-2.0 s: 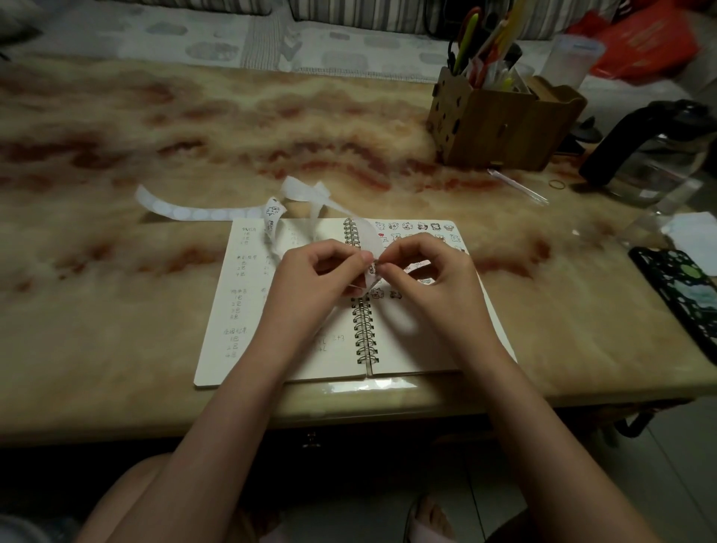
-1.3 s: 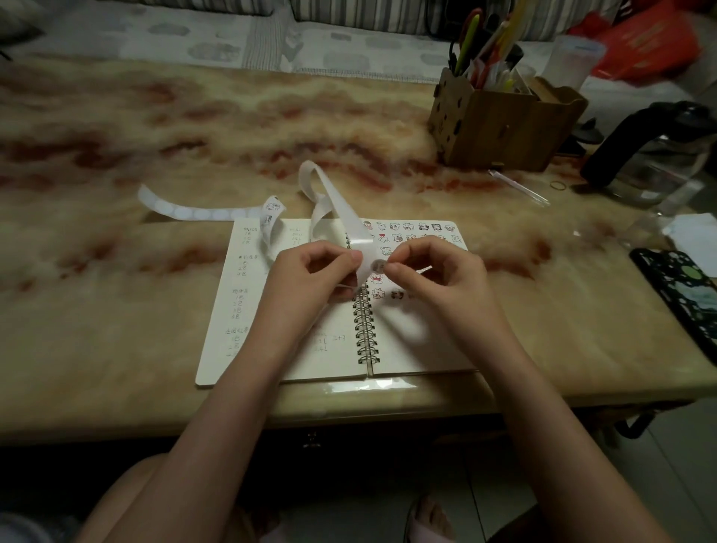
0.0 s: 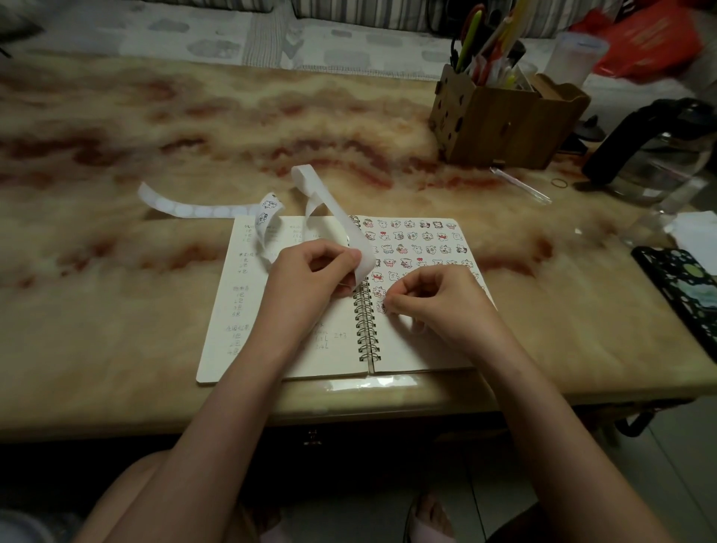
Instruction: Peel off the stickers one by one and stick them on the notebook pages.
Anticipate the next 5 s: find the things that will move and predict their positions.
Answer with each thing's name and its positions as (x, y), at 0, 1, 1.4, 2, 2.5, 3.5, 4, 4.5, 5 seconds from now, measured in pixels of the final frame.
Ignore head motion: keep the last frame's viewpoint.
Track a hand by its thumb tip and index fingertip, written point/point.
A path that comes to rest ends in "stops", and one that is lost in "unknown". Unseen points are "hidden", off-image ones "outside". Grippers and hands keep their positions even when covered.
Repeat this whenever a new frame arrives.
small round cartoon sticker: hidden hidden hidden (368, 268) (373, 267) (400, 295) (400, 303) stops
left hand: (355, 253)/(360, 262) (356, 252)/(361, 262) (352, 246)/(358, 252) (353, 235)/(359, 241) (367, 247)/(375, 253) (356, 247)/(363, 260) stops
right hand: (386, 300)/(386, 302) (375, 298)/(390, 291) (386, 289)/(393, 289) (374, 266)/(378, 257) (379, 263)/(380, 259) (404, 289)/(404, 292) (403, 299)/(403, 300) (399, 298)/(401, 301) (396, 301)/(402, 304)

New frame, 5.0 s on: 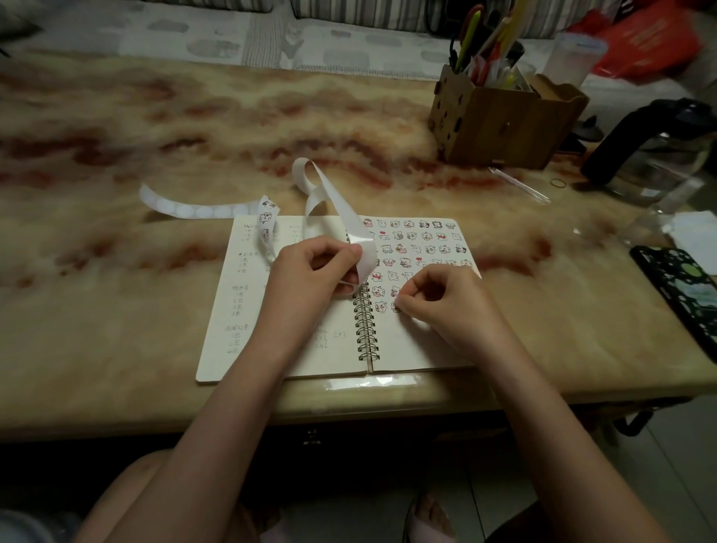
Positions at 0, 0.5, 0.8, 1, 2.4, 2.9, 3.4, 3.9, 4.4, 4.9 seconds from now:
small round cartoon sticker: hidden hidden hidden (374, 270) (396, 265) (415, 302) stops
left hand: (356, 247)/(363, 260) (356, 244)/(361, 257) (352, 238)/(359, 248) (353, 234)/(361, 242) (358, 247)/(364, 261) stops
right hand: (396, 301)/(401, 303) (388, 295)/(408, 288) (406, 274)/(409, 276) (386, 260)/(393, 248) (401, 267)/(404, 265) (418, 295)/(419, 297) (418, 298)/(419, 299) (416, 298)/(418, 300) (413, 300)/(418, 303) (409, 291)/(426, 286)

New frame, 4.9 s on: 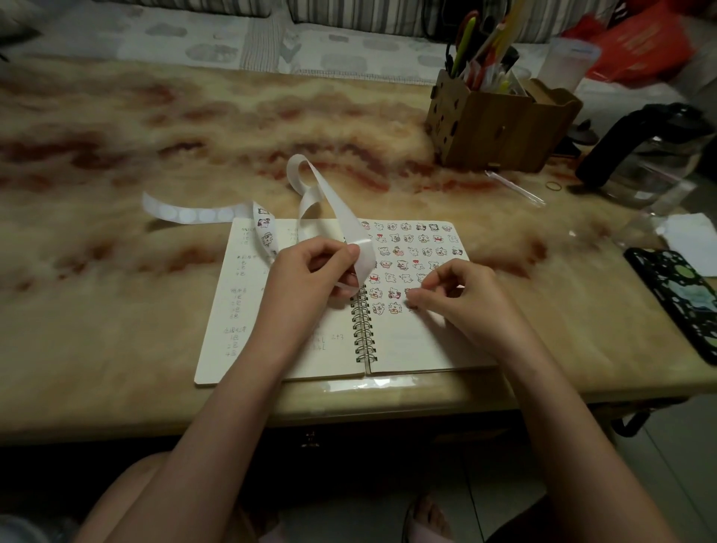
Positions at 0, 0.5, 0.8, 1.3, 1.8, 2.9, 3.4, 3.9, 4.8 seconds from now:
long white sticker backing strip: (357, 235) (355, 231) (360, 231) (366, 237) (372, 241) (363, 241) stops
small round cartoon sticker: hidden (369, 274) (373, 273) (377, 272) (380, 270) (430, 301) stops
left hand: (352, 246)/(360, 262) (344, 234)/(351, 246) (351, 235)/(357, 244) (355, 233)/(368, 246) (373, 252)/(380, 260) (359, 251)/(364, 262) stops
right hand: (406, 293)/(422, 288) (414, 296)/(421, 289) (395, 263)/(402, 252) (380, 270)/(383, 261) (385, 266)/(387, 260) (432, 296)/(434, 296) (431, 300)/(434, 301) (431, 302)/(434, 303) (424, 297)/(442, 293)

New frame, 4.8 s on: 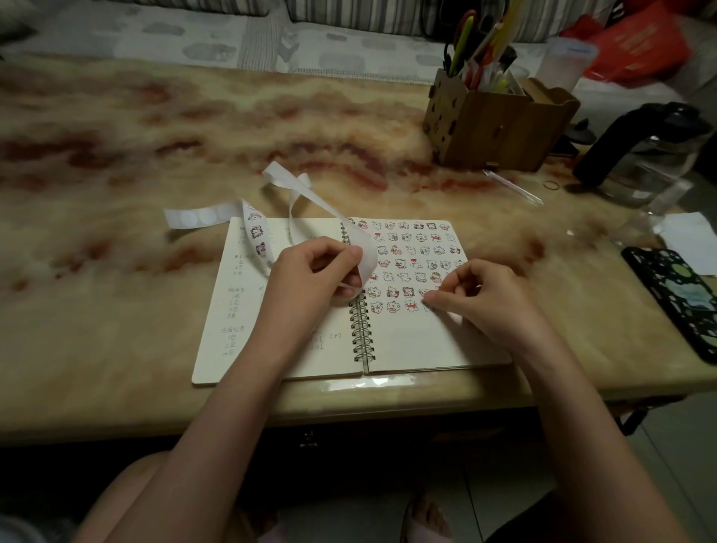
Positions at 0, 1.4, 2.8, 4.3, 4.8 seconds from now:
long white sticker backing strip: (362, 240) (374, 240) (376, 244) (367, 244) (367, 245)
small round cartoon sticker: hidden (382, 271) (382, 276) (448, 304) (448, 304)
left hand: (357, 248)/(362, 261) (372, 251)/(379, 259) (375, 259)/(379, 260) (365, 256)/(370, 262) (364, 256)/(369, 263)
right hand: (422, 296)/(441, 292) (388, 269)/(390, 258) (385, 274)/(390, 273) (449, 302)/(448, 301) (446, 301)/(448, 300)

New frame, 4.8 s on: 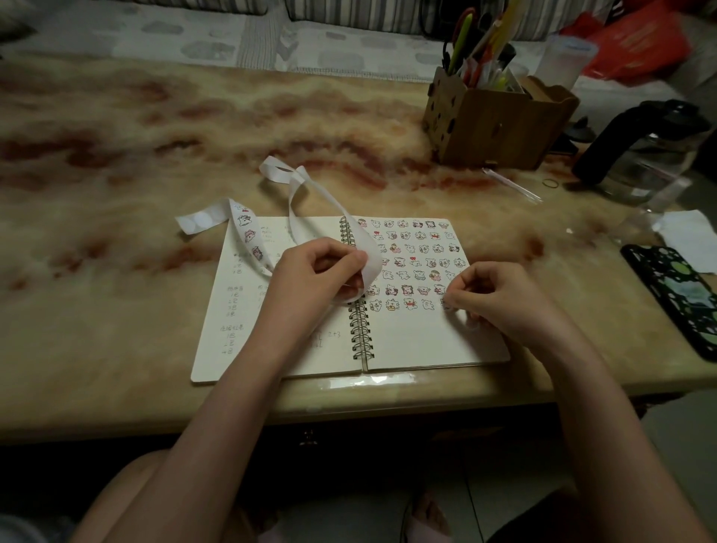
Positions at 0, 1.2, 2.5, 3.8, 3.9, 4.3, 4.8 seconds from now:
small round cartoon sticker: hidden hidden (385, 270) (462, 297) stops
left hand: (363, 254)/(367, 261) (361, 248)/(364, 252) (378, 257)/(383, 261) (361, 253)/(369, 266) stops
right hand: (445, 299)/(447, 298) (445, 295)/(453, 291) (387, 267)/(391, 257) (463, 293)/(466, 293) (463, 296)/(465, 297) stops

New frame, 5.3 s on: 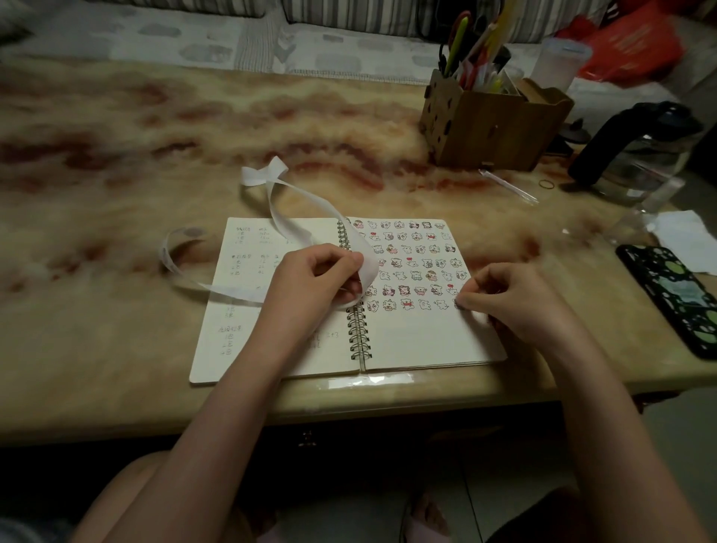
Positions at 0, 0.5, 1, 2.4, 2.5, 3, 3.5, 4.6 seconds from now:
small round cartoon sticker: hidden hidden (365, 272) (381, 274) (380, 275) (462, 276) (476, 301) (476, 304)
left hand: (358, 254)/(366, 269) (358, 254)/(368, 268) (344, 239)/(354, 251) (372, 259)/(378, 268) (371, 259)/(376, 268) (360, 255)/(368, 269) stops
right hand: (454, 301)/(461, 299) (451, 297)/(467, 293) (462, 297)/(470, 292) (383, 274)/(387, 271) (382, 275)/(388, 274) (463, 275)/(464, 277) (475, 299)/(481, 302) (472, 300)/(479, 301)

